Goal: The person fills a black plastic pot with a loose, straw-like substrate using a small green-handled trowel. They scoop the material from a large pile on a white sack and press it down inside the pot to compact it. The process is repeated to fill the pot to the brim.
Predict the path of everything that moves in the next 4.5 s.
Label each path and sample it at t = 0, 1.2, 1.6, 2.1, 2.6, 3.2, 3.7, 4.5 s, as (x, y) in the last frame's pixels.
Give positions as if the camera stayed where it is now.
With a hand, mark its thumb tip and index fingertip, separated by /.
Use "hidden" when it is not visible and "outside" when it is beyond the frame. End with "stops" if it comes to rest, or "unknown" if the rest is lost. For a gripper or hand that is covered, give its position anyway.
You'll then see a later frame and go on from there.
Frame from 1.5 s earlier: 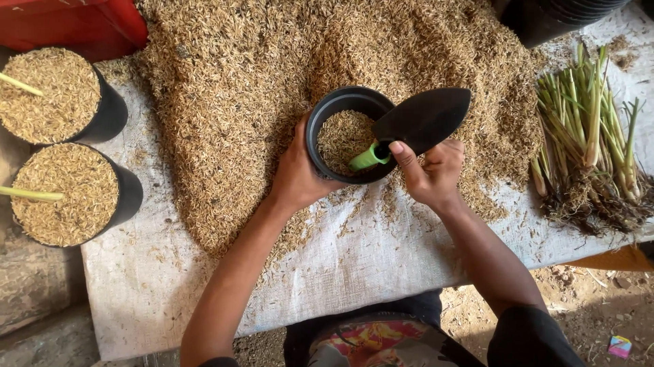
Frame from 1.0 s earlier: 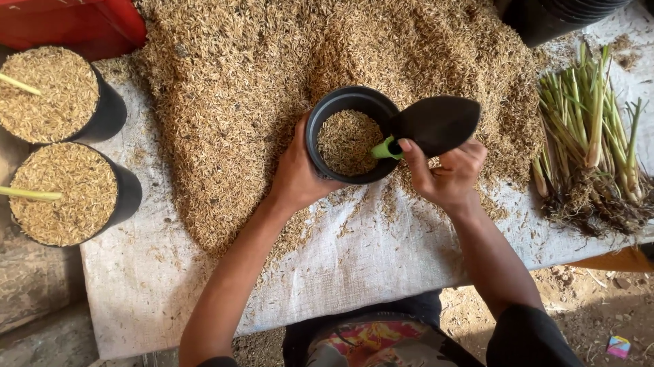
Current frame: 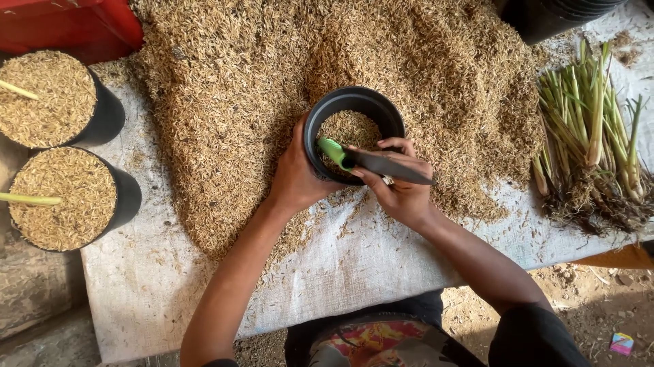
green-handled trowel with black blade: (370, 162) (406, 138) (417, 129) (403, 135) (455, 123) (487, 132) (460, 140) (436, 89)
right hand: (360, 170)/(363, 160) (390, 142)/(406, 172) (408, 133)/(417, 161) (387, 138)/(398, 155) (430, 121)/(430, 133) (485, 170)/(490, 130) (480, 157)/(469, 139) (463, 93)/(465, 86)

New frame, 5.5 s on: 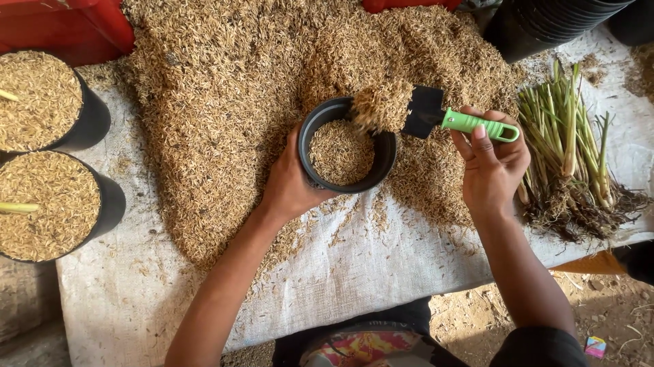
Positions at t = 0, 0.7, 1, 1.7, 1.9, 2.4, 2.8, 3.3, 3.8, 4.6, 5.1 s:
green-handled trowel with black blade: (437, 116) (435, 121) (464, 107) (415, 102) (404, 104) (424, 113) (397, 145) (487, 139) (437, 119) (465, 133) (417, 164)
right hand: (482, 125)/(489, 113) (474, 139)/(487, 133) (503, 121)/(517, 115) (449, 104)/(457, 99) (438, 108)/(446, 103) (463, 120)/(470, 114) (424, 156)/(442, 147) (528, 148)/(554, 144) (469, 120)/(481, 116) (511, 136)/(516, 130) (449, 151)/(460, 139)

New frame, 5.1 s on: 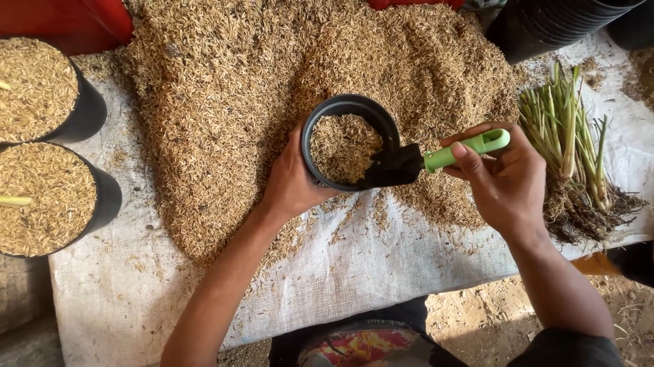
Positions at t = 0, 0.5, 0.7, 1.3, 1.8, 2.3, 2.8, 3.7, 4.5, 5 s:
green-handled trowel with black blade: (421, 162) (410, 156) (431, 149) (488, 110) (471, 113) (451, 110) (443, 152) (385, 165) (379, 136) (388, 148)
left hand: (354, 191)/(309, 115) (354, 190)/(310, 117) (354, 191)/(310, 115) (355, 190)/(312, 113) (359, 191)/(316, 112) (357, 191)/(317, 112) (356, 194)/(314, 116) (353, 190)/(314, 122) (354, 193)/(320, 122) (355, 190)/(319, 120)
right hand: (455, 150)/(465, 138) (442, 142)/(453, 135) (474, 135)/(488, 129) (560, 118)/(556, 108) (484, 165)/(443, 151) (430, 133)/(413, 129) (390, 160)/(395, 147) (350, 171)/(354, 151) (346, 142)/(348, 125) (350, 154)/(363, 141)

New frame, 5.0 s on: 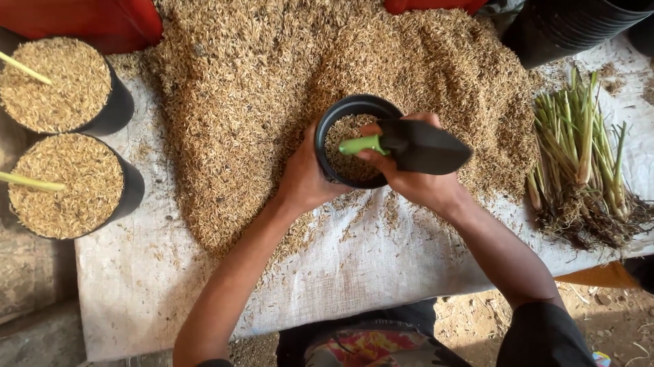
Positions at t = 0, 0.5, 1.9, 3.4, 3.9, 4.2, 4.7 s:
green-handled trowel with black blade: (401, 145) (419, 155) (398, 131) (417, 151) (410, 145) (396, 146) (396, 159)
right hand: (363, 150)/(376, 138) (384, 160)/(400, 160) (377, 131)/(381, 112) (393, 148)/(397, 130) (384, 145)/(389, 134) (371, 147)/(376, 131) (365, 162)/(371, 149)

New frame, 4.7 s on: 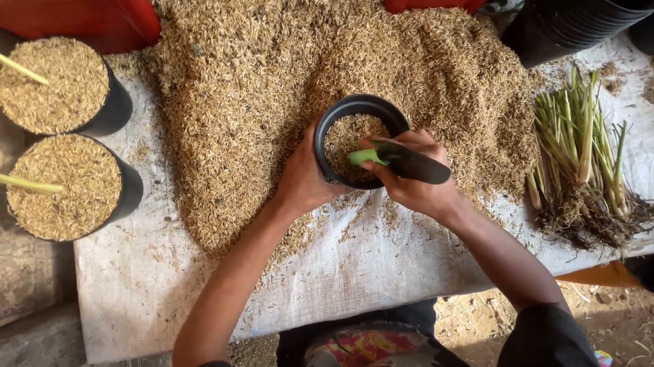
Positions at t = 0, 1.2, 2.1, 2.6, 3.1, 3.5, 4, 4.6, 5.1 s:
green-handled trowel with black blade: (395, 159) (399, 162) (408, 133) (385, 135) (382, 140) (417, 135) (419, 143) (395, 151) (386, 148)
right hand: (364, 162)/(370, 149) (373, 163)/(380, 158) (382, 131)/(389, 110) (364, 133)/(368, 120) (347, 142)/(350, 122) (382, 145)/(379, 133) (391, 146)/(404, 141) (369, 163)/(381, 151) (357, 166)/(365, 147)

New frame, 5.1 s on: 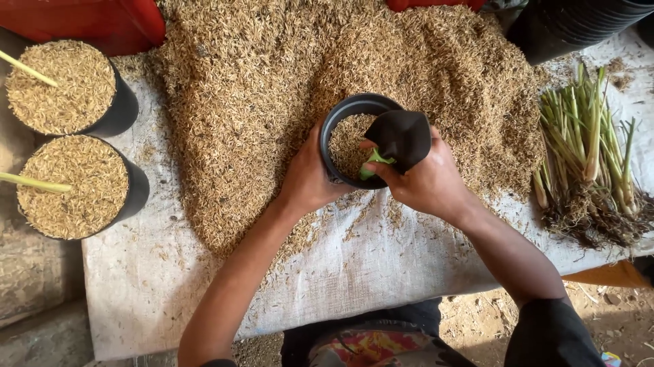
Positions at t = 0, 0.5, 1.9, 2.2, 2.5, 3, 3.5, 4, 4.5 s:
green-handled trowel with black blade: (389, 147) (377, 132) (392, 123) (404, 134) (413, 137) (401, 144) (395, 145) (389, 140) (378, 138)
right hand: (360, 165)/(368, 146) (350, 145)/(348, 135) (363, 128)/(366, 104) (387, 131)/(390, 111) (397, 134)/(396, 118) (369, 152)/(381, 139) (368, 152)/(383, 152) (356, 143)/(373, 145) (356, 141)/(372, 142)

